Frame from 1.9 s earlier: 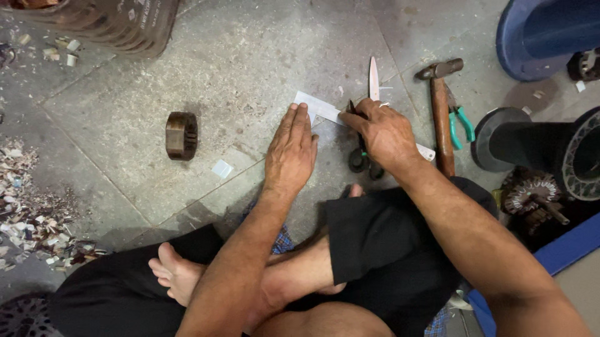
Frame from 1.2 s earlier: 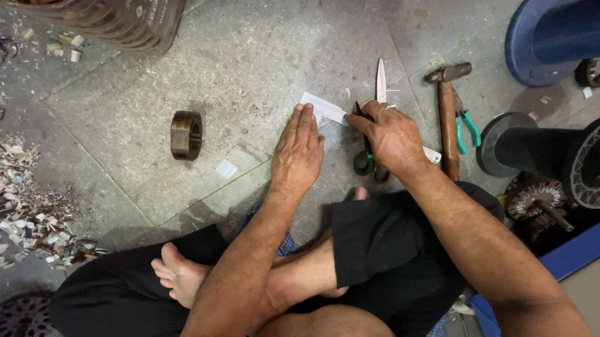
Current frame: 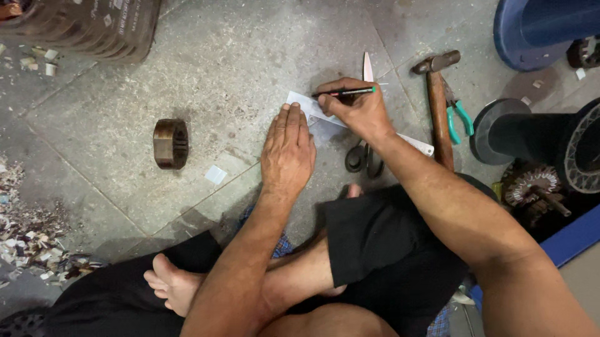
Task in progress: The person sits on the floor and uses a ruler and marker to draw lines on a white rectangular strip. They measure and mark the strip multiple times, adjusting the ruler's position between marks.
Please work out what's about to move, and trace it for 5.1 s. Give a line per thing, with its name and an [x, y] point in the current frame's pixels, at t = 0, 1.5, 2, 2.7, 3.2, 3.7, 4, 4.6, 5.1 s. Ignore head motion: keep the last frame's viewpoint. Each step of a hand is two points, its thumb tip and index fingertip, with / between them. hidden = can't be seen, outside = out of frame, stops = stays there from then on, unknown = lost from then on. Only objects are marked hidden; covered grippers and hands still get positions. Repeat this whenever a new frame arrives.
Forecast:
steel ruler: [360, 124] [360, 125] [362, 123] [309, 111] [290, 120] stops
black marker with green end: [344, 92] [351, 94] [362, 130] [326, 119] [303, 129] [305, 140] stops
white notched plastic strip: [302, 107] [302, 109] [300, 112] [285, 100] [282, 93] stops
left hand: [309, 137]/[300, 113] [310, 136]/[300, 114] [291, 129]/[294, 114] [287, 127]/[282, 111] [279, 124]/[276, 102] [284, 125]/[274, 103] stops
right hand: [320, 98]/[318, 90] [324, 97]/[322, 89] [368, 139]/[361, 110] [313, 125]/[307, 99] [296, 140]/[286, 115] [303, 145]/[292, 125] stops

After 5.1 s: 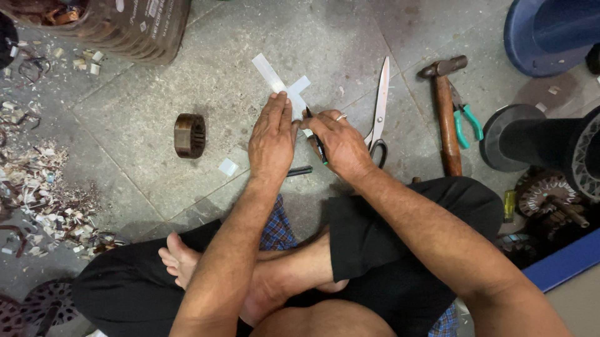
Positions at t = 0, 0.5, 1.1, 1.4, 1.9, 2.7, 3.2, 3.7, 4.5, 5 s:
steel ruler: [300, 115] [300, 117] [300, 116] [300, 115] [301, 115] [302, 117] [329, 99] [340, 89] [379, 92] [366, 102]
black marker with green end: [316, 136] [328, 92] [310, 87] [315, 96] [307, 87] [328, 126] [336, 119] [342, 110] [380, 104] [375, 110]
white notched plastic strip: [295, 95] [296, 94] [295, 98] [296, 92] [295, 92] [297, 96] [297, 99] [299, 101] [304, 114] [303, 122]
left hand: [295, 125]/[287, 101] [299, 123]/[288, 101] [298, 123]/[287, 100] [298, 123]/[288, 101] [299, 123]/[289, 100] [299, 122]/[289, 99] [290, 122]/[279, 91] [296, 123]/[283, 83] [304, 128]/[302, 123] [288, 129]/[299, 121]
right hand: [315, 140]/[303, 122] [309, 97]/[307, 84] [294, 95]/[293, 83] [302, 104]/[298, 93] [305, 105]/[313, 102] [322, 133]/[310, 118] [342, 120]/[337, 102] [345, 108]/[340, 91] [389, 95]/[387, 90] [370, 111]/[375, 101]

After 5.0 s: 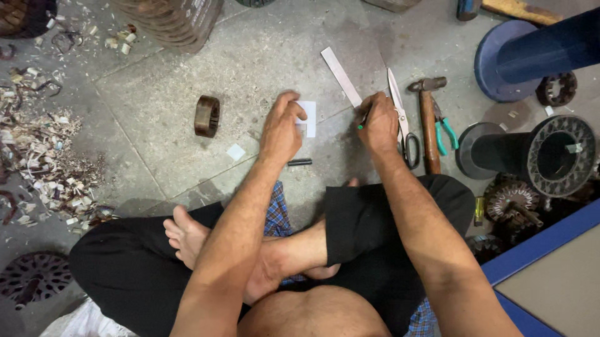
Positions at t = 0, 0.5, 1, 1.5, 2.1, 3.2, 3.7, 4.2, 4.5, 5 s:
steel ruler: [359, 106] [359, 103] [357, 105] [343, 105] [384, 100] [382, 100] [382, 105] [371, 109] [367, 109] [364, 108]
black marker with green end: [367, 113] [363, 110] [363, 110] [364, 114] [397, 99] [395, 101] [393, 105] [379, 111] [374, 112] [363, 120]
white notched plastic strip: [307, 115] [304, 112] [305, 115] [305, 114] [311, 104] stops
left hand: [291, 122]/[302, 115] [308, 159]/[307, 151] [307, 141]/[305, 128] [301, 134]/[296, 119] [317, 141]/[311, 117] [322, 149]/[313, 124] [324, 147]/[311, 122] [323, 149]/[309, 116] [321, 152]/[307, 114] [321, 154]/[305, 114]
right hand: [362, 114]/[368, 104] [358, 111]/[367, 100] [360, 110]/[369, 99] [347, 120]/[358, 107] [380, 108]/[388, 92] [374, 109]/[382, 95] [375, 115]/[382, 100] [364, 119]/[368, 106] [361, 120]/[364, 107] [364, 114]/[357, 112]

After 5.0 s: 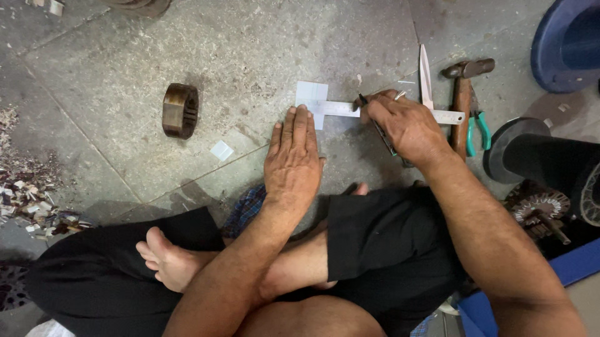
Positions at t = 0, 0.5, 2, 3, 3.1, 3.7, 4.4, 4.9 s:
black marker with green end: [377, 125] [374, 132] [372, 132] [373, 108] [368, 93] [346, 97] stops
left hand: [322, 161]/[306, 114] [323, 161]/[306, 114] [321, 160]/[304, 115] [308, 143]/[300, 114] [307, 143]/[299, 114] [315, 145]/[303, 112] [320, 151]/[303, 115] [321, 152]/[304, 114]
right hand: [379, 118]/[370, 115] [373, 123]/[367, 118] [370, 127]/[366, 123] [351, 110]/[351, 95] [345, 99]/[334, 88] [323, 106]/[325, 98] stops

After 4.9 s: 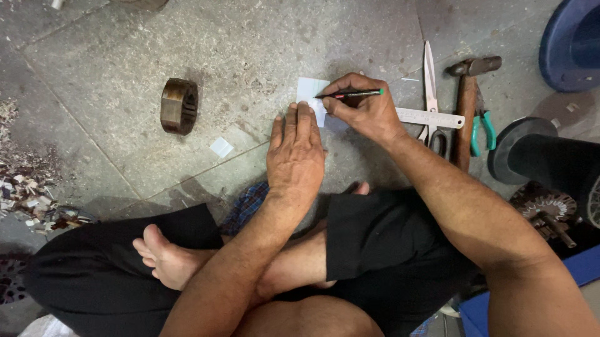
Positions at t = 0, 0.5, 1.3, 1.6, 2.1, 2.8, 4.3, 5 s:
steel ruler: [381, 112] [381, 112] [382, 112] [383, 111] [386, 104] [388, 93] stops
black marker with green end: [351, 95] [351, 93] [351, 94] [368, 99] [373, 106] [375, 98] stops
right hand: [324, 102]/[327, 94] [326, 100]/[329, 92] [327, 100]/[330, 93] [350, 101]/[339, 96] [367, 116]/[355, 98] [368, 103]/[357, 88] [364, 102]/[356, 90] [363, 103]/[356, 90]

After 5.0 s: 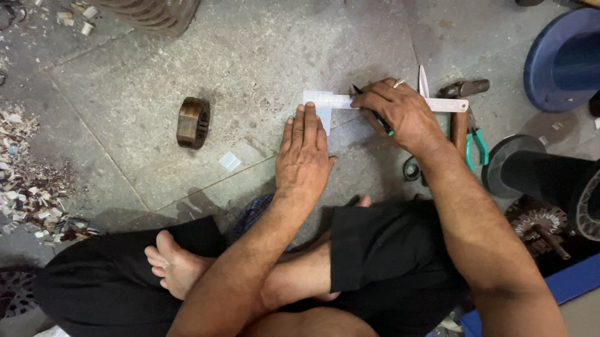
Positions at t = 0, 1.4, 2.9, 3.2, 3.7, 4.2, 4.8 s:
steel ruler: [385, 102] [386, 103] [385, 102] [385, 103] [399, 101] [333, 116] [313, 114]
black marker with green end: [373, 110] [365, 104] [354, 86] [369, 79] [411, 99] [353, 124] [333, 133]
left hand: [334, 161]/[315, 118] [335, 160]/[315, 115] [333, 159]/[313, 115] [333, 159]/[313, 114] [314, 118]/[312, 96] [316, 119]/[307, 97] [308, 119]/[305, 94]
right hand: [364, 114]/[357, 103] [345, 109]/[340, 93] [329, 94]/[330, 88] [343, 83]/[343, 76] [394, 104]/[394, 90] [338, 127]/[340, 113] [324, 132]/[324, 124]

